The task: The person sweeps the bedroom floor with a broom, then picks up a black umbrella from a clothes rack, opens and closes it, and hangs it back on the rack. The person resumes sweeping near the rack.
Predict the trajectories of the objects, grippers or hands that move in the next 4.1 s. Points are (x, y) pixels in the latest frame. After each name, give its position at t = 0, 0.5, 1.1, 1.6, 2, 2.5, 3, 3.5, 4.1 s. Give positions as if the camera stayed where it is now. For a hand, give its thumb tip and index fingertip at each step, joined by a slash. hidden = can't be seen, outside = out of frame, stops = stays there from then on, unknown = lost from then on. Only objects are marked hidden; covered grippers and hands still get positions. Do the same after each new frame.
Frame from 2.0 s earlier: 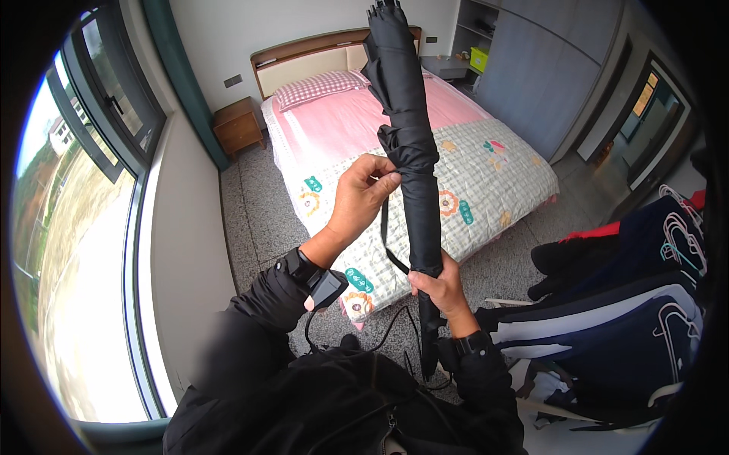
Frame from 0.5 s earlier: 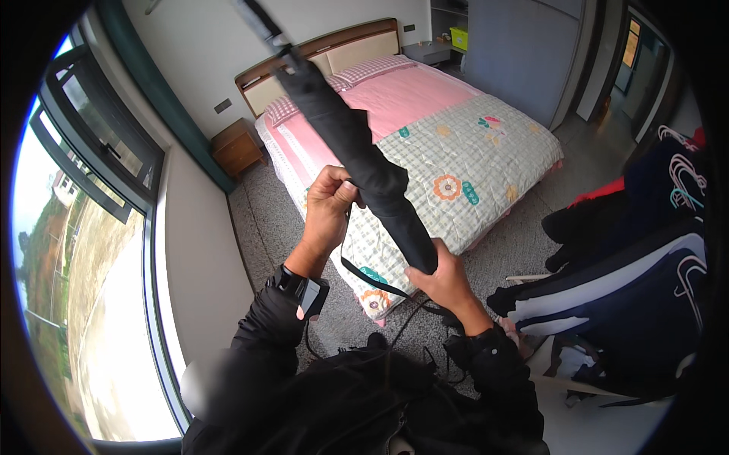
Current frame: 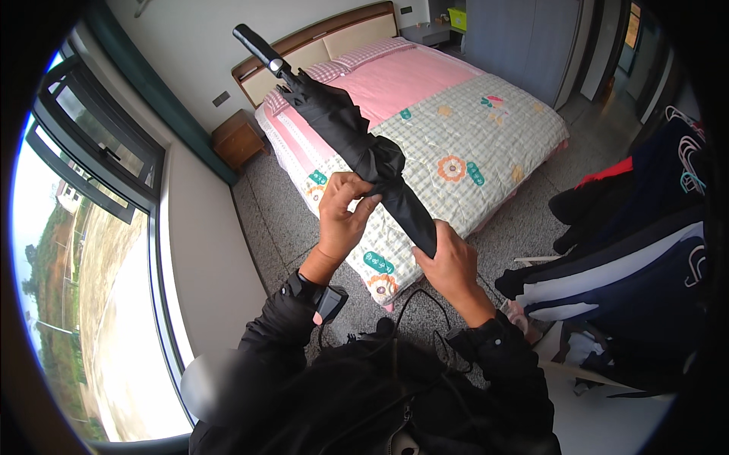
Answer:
long black umbrella with sleeve: (390, 184) (398, 202) (381, 217) (377, 216) (371, 215) (378, 223) (374, 231) stops
left hand: (375, 196)/(370, 189) (382, 203)/(378, 201) (364, 193)/(363, 193) (354, 211)/(354, 213) (348, 207)/(348, 208) (361, 229)/(358, 224) (351, 241)/(349, 236) (362, 226)/(358, 228) (347, 208)/(349, 213)
right hand: (416, 249)/(434, 223) (405, 272)/(407, 246) (411, 268)/(422, 252) (408, 270)/(418, 249) (405, 277)/(413, 258) (406, 286)/(401, 265) (414, 299)/(399, 289) (410, 296)/(397, 284) (414, 295)/(391, 287)

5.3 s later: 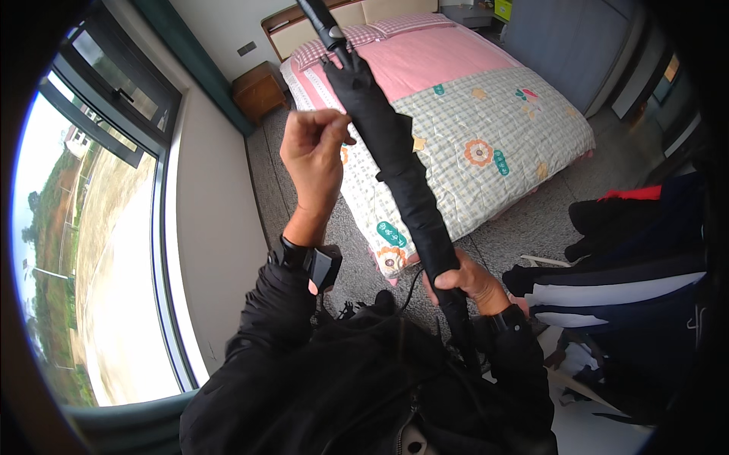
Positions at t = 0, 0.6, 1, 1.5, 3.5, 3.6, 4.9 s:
long black umbrella with sleeve: (408, 188) (451, 181) (467, 191) (445, 191) (435, 202) (436, 202) (443, 188)
left hand: (338, 123)/(330, 124) (428, 167)/(426, 162) (452, 189)/(446, 176) (426, 149)/(420, 146) (420, 183)/(417, 180) (420, 177)/(416, 175) (424, 180)/(422, 167)
right hand: (440, 281)/(412, 261) (478, 230)/(439, 239) (480, 240)/(454, 232) (442, 247)/(443, 222) (448, 261)/(428, 246) (447, 260)/(428, 245) (433, 237)/(438, 218)

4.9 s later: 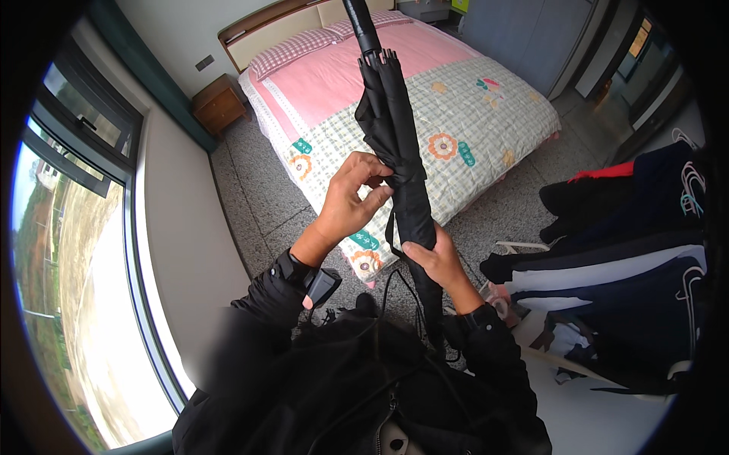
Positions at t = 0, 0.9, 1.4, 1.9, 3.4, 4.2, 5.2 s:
long black umbrella with sleeve: (410, 193) (397, 202) (397, 201) (409, 166) (218, 224) (185, 201) (169, 218)
left hand: (389, 188)/(386, 176) (396, 197)/(386, 179) (389, 190)/(385, 187) (370, 199)/(364, 196) (200, 250)/(196, 239) (191, 204)/(182, 209) (152, 203)/(159, 204)
right hand: (405, 244)/(408, 223) (391, 248)/(416, 224) (391, 237)/(409, 214) (369, 214)/(371, 188) (219, 244)/(201, 239) (171, 185)/(176, 190) (160, 194)/(163, 192)

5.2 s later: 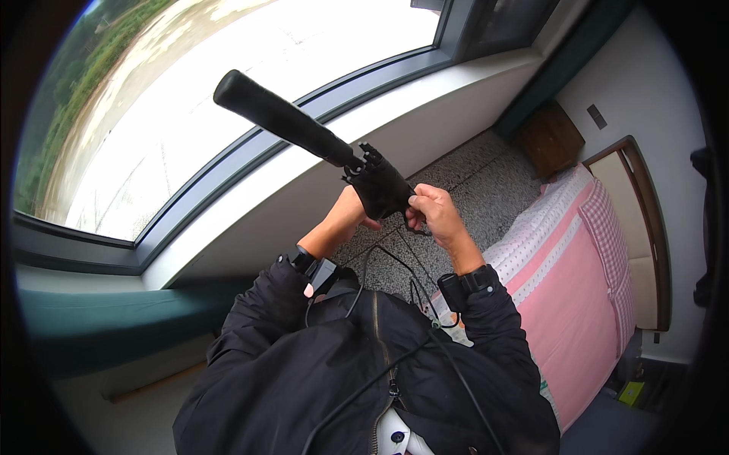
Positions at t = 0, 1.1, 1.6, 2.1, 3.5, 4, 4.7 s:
long black umbrella with sleeve: (380, 189) (377, 172) (392, 183) (388, 178) (394, 185) (417, 200) (417, 200)
left hand: (391, 191)/(394, 193) (361, 178)/(357, 190) (387, 176)/(387, 187) (390, 172)/(384, 183) (395, 120)/(396, 133) (342, 134)/(341, 133) (362, 137)/(354, 113)
right hand: (411, 199)/(415, 209) (395, 191)/(391, 200) (418, 189)/(416, 199) (421, 184)/(420, 195) (453, 149)/(448, 163) (459, 242)/(467, 242) (490, 282)/(488, 282)

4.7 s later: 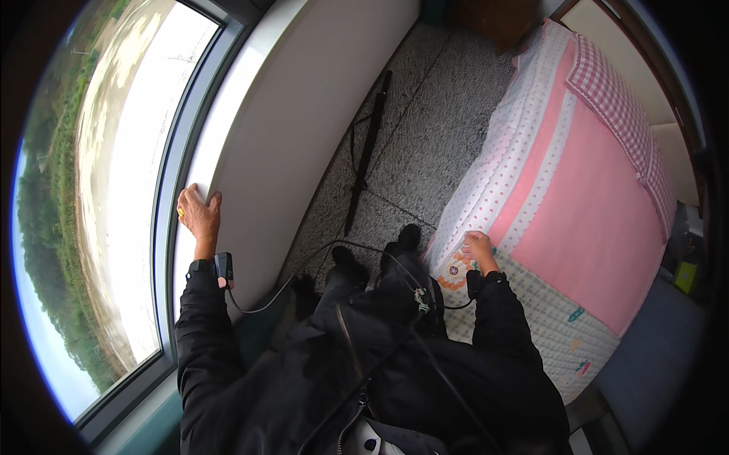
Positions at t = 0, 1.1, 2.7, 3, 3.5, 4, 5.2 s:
long black umbrella with sleeve: (369, 148) (369, 148) (368, 163) (375, 157) (415, 130) (455, 38) (464, 53)
left hand: (216, 194)/(193, 182) (218, 192)/(200, 158) unknown
right hand: (465, 237)/(465, 234) (387, 238)/(390, 236) (351, 221)/(352, 221) (362, 219)/(366, 220) (372, 234)/(378, 239) (299, 287)/(315, 256) unknown

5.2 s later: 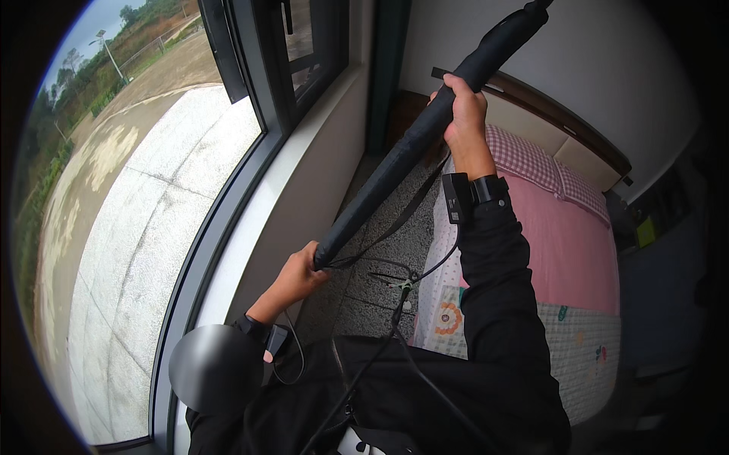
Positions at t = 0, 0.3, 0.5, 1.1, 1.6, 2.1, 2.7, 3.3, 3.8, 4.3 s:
long black umbrella with sleeve: (416, 142) (405, 146) (392, 159) (407, 165) (440, 163) (446, 178) (452, 188) (444, 203) (435, 201) (449, 209)
left hand: (328, 272)/(323, 256) (313, 267)/(306, 258) (275, 230)/(287, 237) (306, 235)/(291, 227) (297, 271)/(290, 263) (264, 311)/(256, 308) (270, 324)/(262, 320) (272, 326)/(266, 322) (246, 314)/(242, 314) (252, 318)/(249, 316)
right hand: (447, 74)/(450, 80) (451, 78)/(455, 82) (471, 83)/(473, 87) (483, 101)/(485, 106) (482, 112)/(483, 116) (549, 112)/(531, 110) (557, 112)/(553, 118) (574, 102)/(569, 107) (546, 115)/(547, 123) (568, 124)/(567, 140)

